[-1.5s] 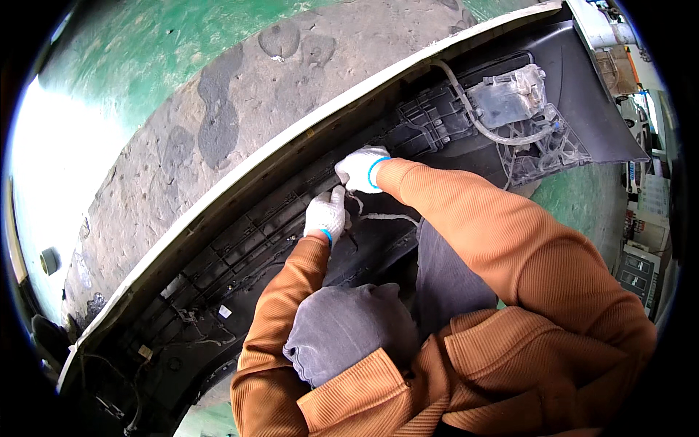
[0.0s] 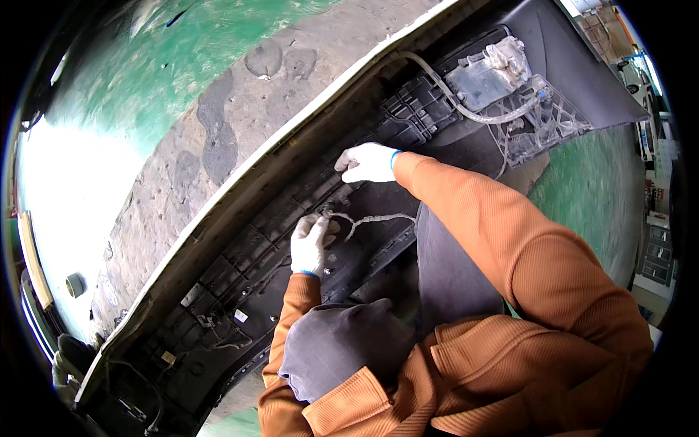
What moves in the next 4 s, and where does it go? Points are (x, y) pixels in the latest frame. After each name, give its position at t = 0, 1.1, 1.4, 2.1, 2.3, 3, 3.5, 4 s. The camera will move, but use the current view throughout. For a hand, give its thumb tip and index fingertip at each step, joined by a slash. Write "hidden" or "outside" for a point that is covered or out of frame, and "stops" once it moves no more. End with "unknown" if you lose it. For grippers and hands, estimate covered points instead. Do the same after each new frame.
grey wiring harness with connector: (349, 222) (341, 208) (346, 204) (335, 207) stops
left hand: (323, 218)/(326, 219) (328, 201)/(336, 205) (335, 196)/(341, 204) (326, 201)/(317, 181) (328, 203)/(323, 181) (337, 224)/(328, 211) (333, 221)/(328, 218) (334, 216)/(330, 216)
right hand: (345, 179)/(340, 168) (338, 187)/(339, 202) (348, 185)/(343, 197) (340, 186)/(341, 202) (337, 186)/(341, 204) (337, 192)/(334, 210) (339, 190)/(335, 207) (340, 187)/(340, 204)

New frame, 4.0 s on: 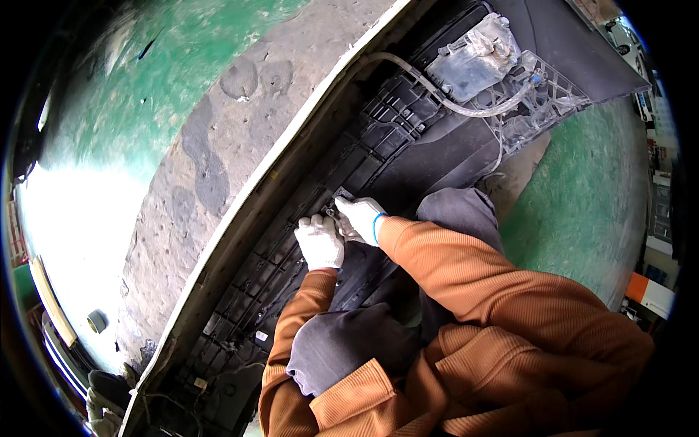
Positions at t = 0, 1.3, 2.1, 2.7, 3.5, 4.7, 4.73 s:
grey wiring harness with connector: (336, 220) (335, 221) (343, 223) (336, 224) (334, 224) (342, 232) (342, 232)
left hand: (335, 228)/(331, 229) (333, 227)/(329, 225) (334, 213)/(323, 208) (330, 221)/(319, 216) stops
right hand: (337, 198)/(338, 215) (332, 198)/(333, 215) (339, 195)/(339, 206) (333, 202)/(336, 214) (333, 200)/(341, 209) (340, 199)/(351, 191) (340, 199)/(351, 191)

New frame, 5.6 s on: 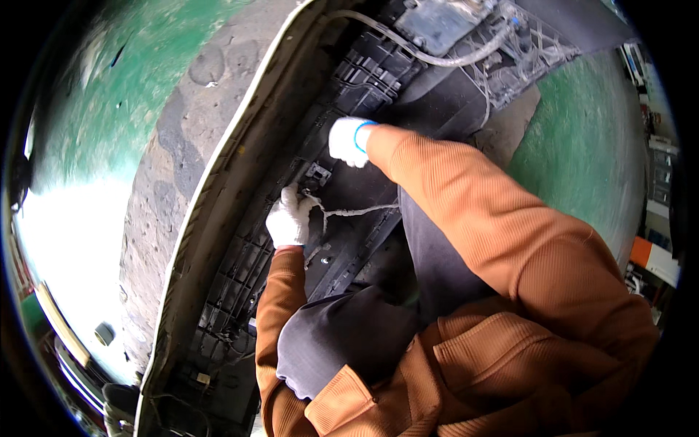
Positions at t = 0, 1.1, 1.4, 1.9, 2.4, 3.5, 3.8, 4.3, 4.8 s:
left hand: (313, 199)/(297, 187) (312, 204)/(294, 182) (310, 202)/(299, 174) (315, 201)/(296, 191) (315, 199)/(297, 192) (318, 199)/(296, 189) (322, 202)/(295, 188) (322, 186)/(295, 179) (328, 188)/(298, 182)
right hand: (334, 155)/(340, 162) (331, 170)/(331, 167) (330, 171)/(331, 165) (329, 178)/(337, 163) (329, 178)/(340, 164) (324, 174)/(338, 160) (323, 175)/(336, 161) (317, 178)/(326, 161) (325, 181)/(332, 163)

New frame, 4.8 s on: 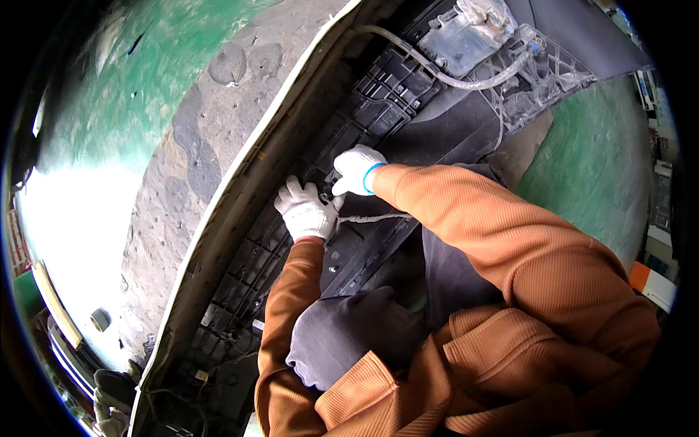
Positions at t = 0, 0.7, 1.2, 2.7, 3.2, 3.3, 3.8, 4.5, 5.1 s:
green-handled screwdriver: hidden hidden hidden (307, 411) (307, 411) (307, 411) (307, 410) (290, 409) (260, 405)
left hand: (340, 198)/(311, 190) (343, 192)/(313, 187) (343, 191)/(314, 187) (449, 321)/(453, 321) (400, 371)/(401, 373) (376, 378)/(377, 381) (319, 402)/(315, 409) (307, 401)/(306, 403) (271, 389)/(270, 384)
right hand: (338, 190)/(345, 174) (333, 183)/(348, 170) (335, 182)/(351, 168) (327, 141)/(344, 131) (329, 151)/(341, 137) (334, 145)/(346, 131) (397, 162)/(391, 149) (411, 167)/(409, 156) (354, 286)/(354, 257)

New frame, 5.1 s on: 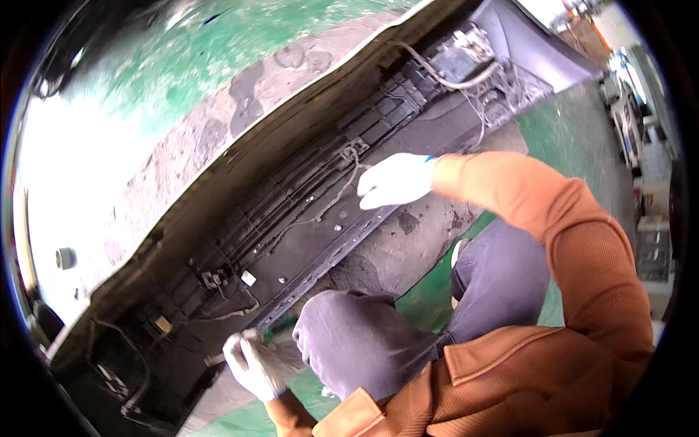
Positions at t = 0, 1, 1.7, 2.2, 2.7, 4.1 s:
green-handled screwdriver: (227, 353) (412, 173) (412, 172) (405, 166) (405, 164) (411, 155)
grey wiring harness with connector: (357, 165) (347, 172) (352, 172) (349, 174) stops
left hand: (246, 338)/(246, 334) (340, 163)/(325, 146) (345, 161)/(328, 151) (342, 164)/(326, 154) (345, 168)/(326, 158) (353, 166)/(331, 158)
right hand: (369, 205)/(368, 192) (421, 198)/(411, 183) (420, 198)/(412, 181) (410, 197)/(406, 172) (412, 196)/(405, 175) (418, 172)/(409, 165)

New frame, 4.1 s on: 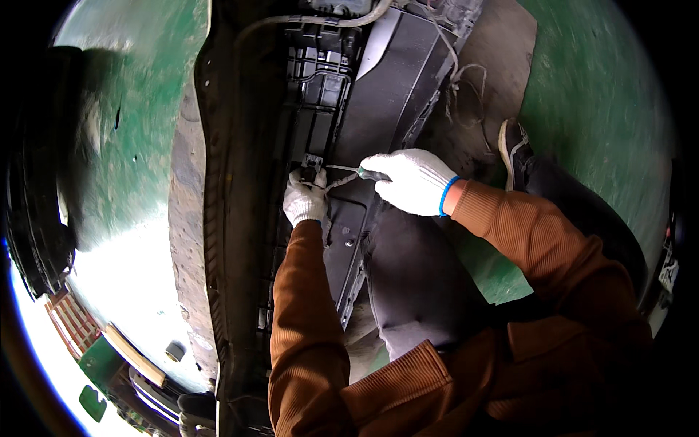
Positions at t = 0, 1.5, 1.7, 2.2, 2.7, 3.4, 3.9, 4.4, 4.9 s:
green-handled screwdriver: (360, 172) (375, 179) (365, 181) (348, 175) (358, 175) (371, 176) stops
grey wiring harness with connector: (329, 187) (321, 192) (320, 191) (323, 190) (315, 184) (324, 186) stops
right hand: (384, 179)/(371, 168) (398, 193)/(383, 179) (388, 199)/(375, 186) (372, 194)/(366, 187) (342, 182)/(352, 181) (395, 187)/(382, 173) (400, 196)/(385, 181) (394, 190)/(379, 179) (393, 188)/(378, 178)

